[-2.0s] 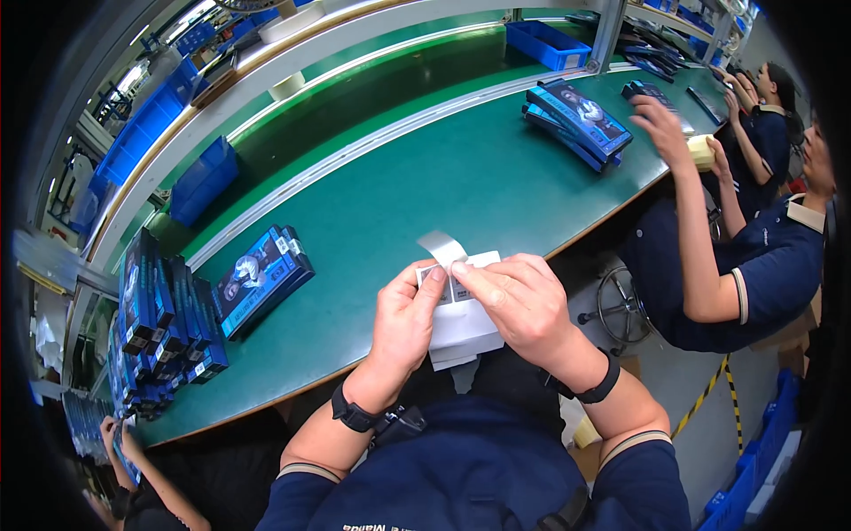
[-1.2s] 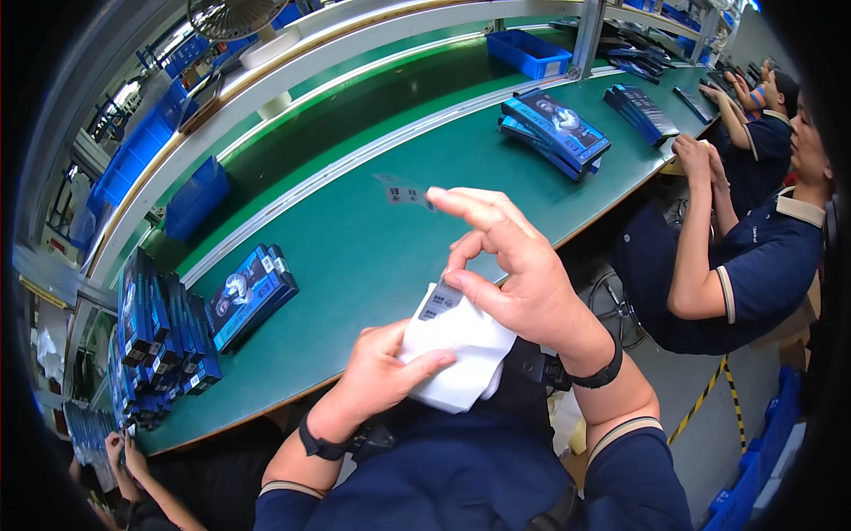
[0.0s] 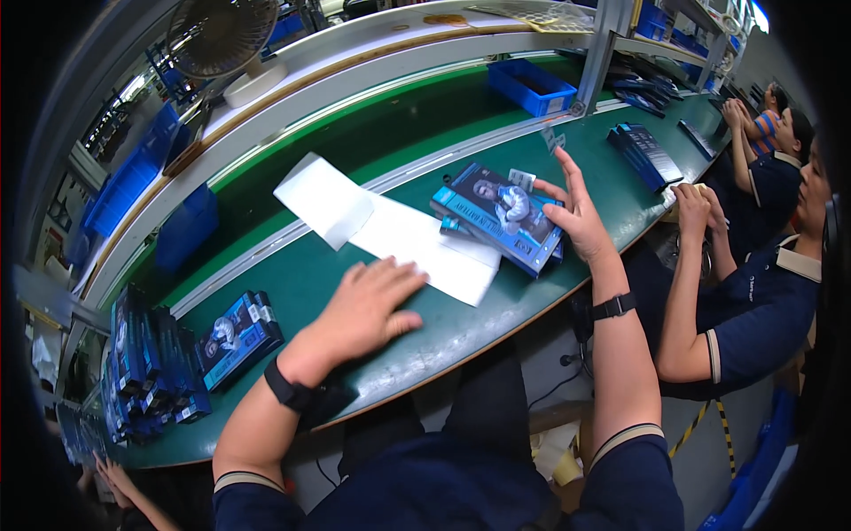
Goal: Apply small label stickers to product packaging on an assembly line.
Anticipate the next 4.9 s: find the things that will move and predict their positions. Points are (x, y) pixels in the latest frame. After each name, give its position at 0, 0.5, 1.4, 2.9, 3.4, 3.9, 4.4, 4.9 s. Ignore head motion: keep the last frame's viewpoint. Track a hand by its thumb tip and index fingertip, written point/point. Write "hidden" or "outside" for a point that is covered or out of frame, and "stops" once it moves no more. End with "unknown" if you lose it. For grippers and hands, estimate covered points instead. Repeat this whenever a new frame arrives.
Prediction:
white label backing strip: (386, 228) (300, 221) stops
small label sticker: (552, 137) (392, 184) (424, 217) (458, 203) (451, 223) (440, 237) (436, 244) (413, 236)
small label sticker: hidden (373, 186) (399, 233) (439, 291) (428, 293) (427, 302) (426, 304) (415, 325)
small label sticker: (521, 181) (383, 232) (425, 293) hidden (237, 299) stops
blue battery box: (503, 210) (372, 324) (354, 318) (238, 316) (212, 323) stops
blue battery box: hidden hidden hidden (367, 316) (367, 315) (370, 313) (370, 314) (374, 339)
left hand: (408, 321)/(411, 275) (387, 372)/(407, 273) (399, 363)/(391, 279) (246, 333)/(242, 288) (378, 373)/(385, 314) (401, 357)/(410, 289) (402, 360)/(423, 314) (415, 394)/(414, 345)
right hand: (545, 207)/(558, 148) (410, 286)/(408, 200) (432, 283)/(431, 239) (457, 276)/(479, 213) (447, 285)/(469, 235) (449, 296)/(458, 248) (448, 297)/(455, 250) (425, 300)/(434, 249)

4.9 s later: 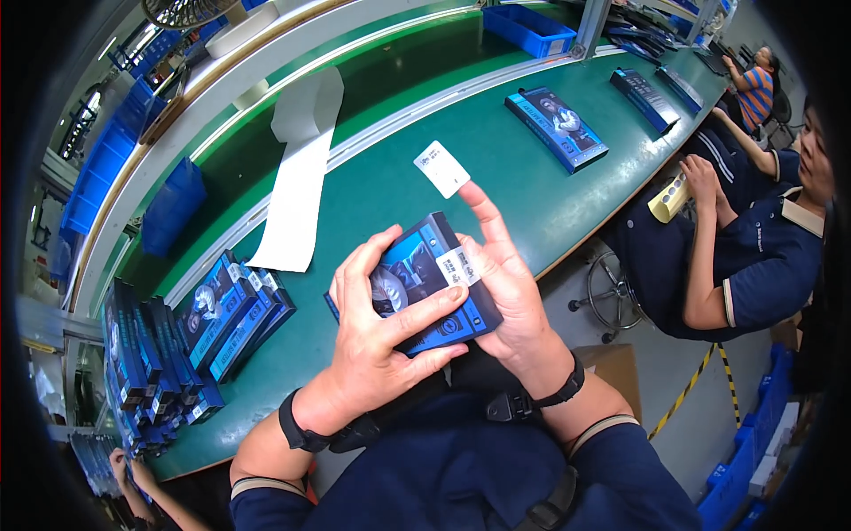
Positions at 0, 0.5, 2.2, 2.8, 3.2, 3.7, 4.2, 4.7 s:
small label sticker: (441, 169) (377, 154) (464, 248) (462, 247) (461, 261) (460, 259) (449, 267) (449, 263)
small label sticker: (456, 267) (399, 313) (233, 263) stops
blue battery box: (412, 288) (394, 302) (208, 286) stops
blue battery box: (557, 127) (557, 127) (400, 271) (397, 269) (392, 282) (391, 286) (390, 289) (381, 293)
left hand: (456, 347)/(458, 290) (426, 349)/(419, 284) (441, 305)/(439, 234) (436, 308)/(451, 257) (431, 327)/(453, 285) (431, 322)/(419, 262) (436, 324)/(429, 259) (426, 334)/(436, 289)
right hand: (464, 238)/(462, 184) (400, 280)/(400, 186) (476, 232)/(486, 235) (475, 228)/(489, 231) (469, 231)/(477, 204) (468, 241)/(465, 213) (457, 245)/(452, 218) (460, 241)/(477, 193)

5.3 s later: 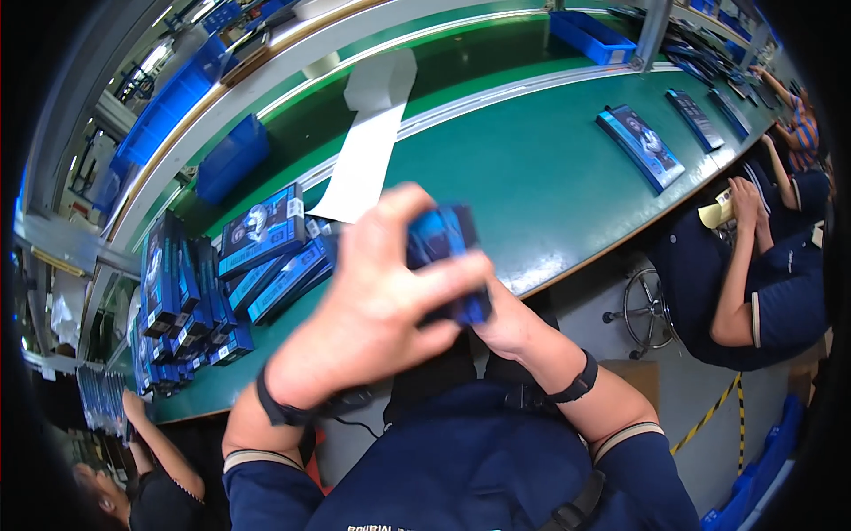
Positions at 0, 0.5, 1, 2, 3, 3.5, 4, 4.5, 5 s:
blue battery box: (432, 263) (261, 217) (289, 227) (277, 262) (221, 274) stops
pile of blue battery boxes: (286, 276) (286, 276) (313, 299) (309, 299) (253, 295) stops
left hand: (426, 306)/(458, 250) (294, 163)/(282, 180) (323, 186)/(301, 207) (299, 353)/(314, 337) (273, 378)/(246, 359) (287, 338)/(280, 321) (286, 342)/(287, 330) stops
right hand: (436, 284)/(436, 227) (462, 265)/(454, 222) (355, 338)/(341, 292) (298, 206)/(311, 184) (272, 278)/(276, 234) (540, 203)/(543, 181) (537, 213)/(537, 191) (544, 214)/(543, 193) (546, 215)/(544, 195)

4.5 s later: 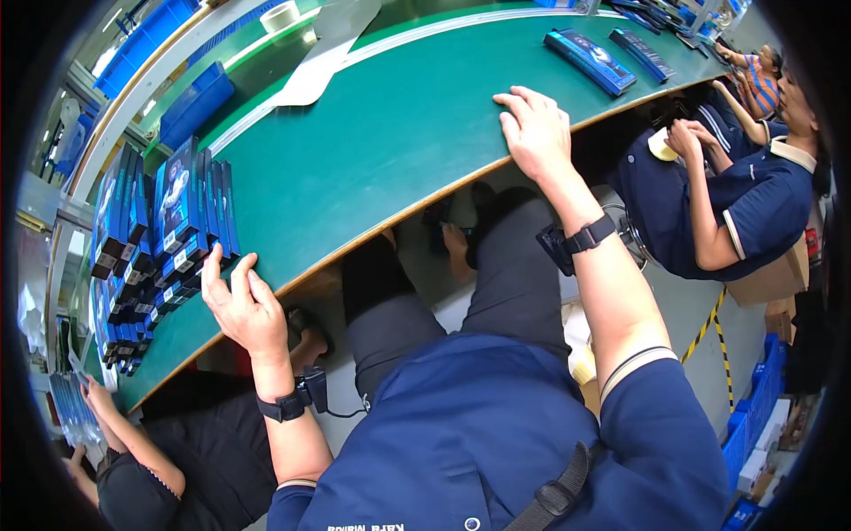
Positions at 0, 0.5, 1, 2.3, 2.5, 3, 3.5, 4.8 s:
right hand: (503, 116)/(500, 98) (504, 115)/(500, 99) (502, 111)/(498, 97) (500, 108)/(494, 94) (500, 107)/(494, 94) (502, 107)/(496, 93) (501, 107)/(493, 94) (498, 98)/(485, 84)

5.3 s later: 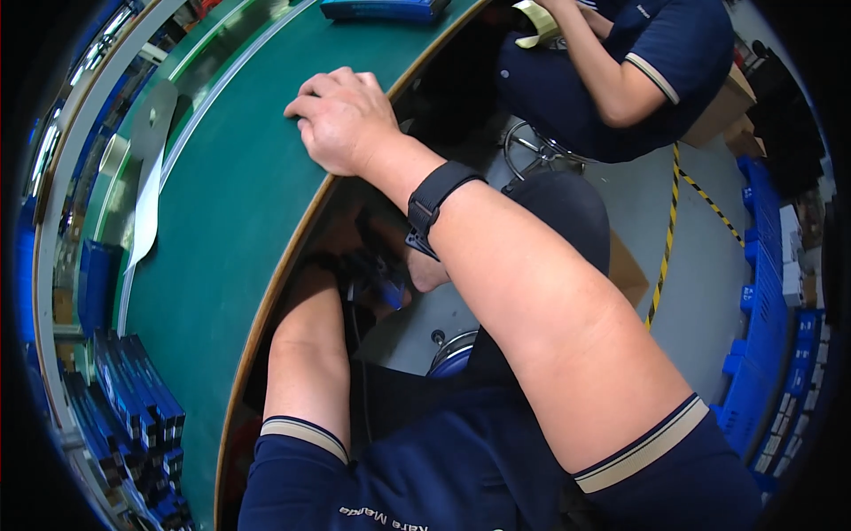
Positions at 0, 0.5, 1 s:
blue battery box: (383, 276) (343, 263) (69, 156)
left hand: (363, 230)/(356, 201) (377, 250)/(376, 225) (234, 276)/(230, 189)
right hand: (305, 120)/(295, 115) (312, 123)/(297, 108) (336, 75)/(309, 85)

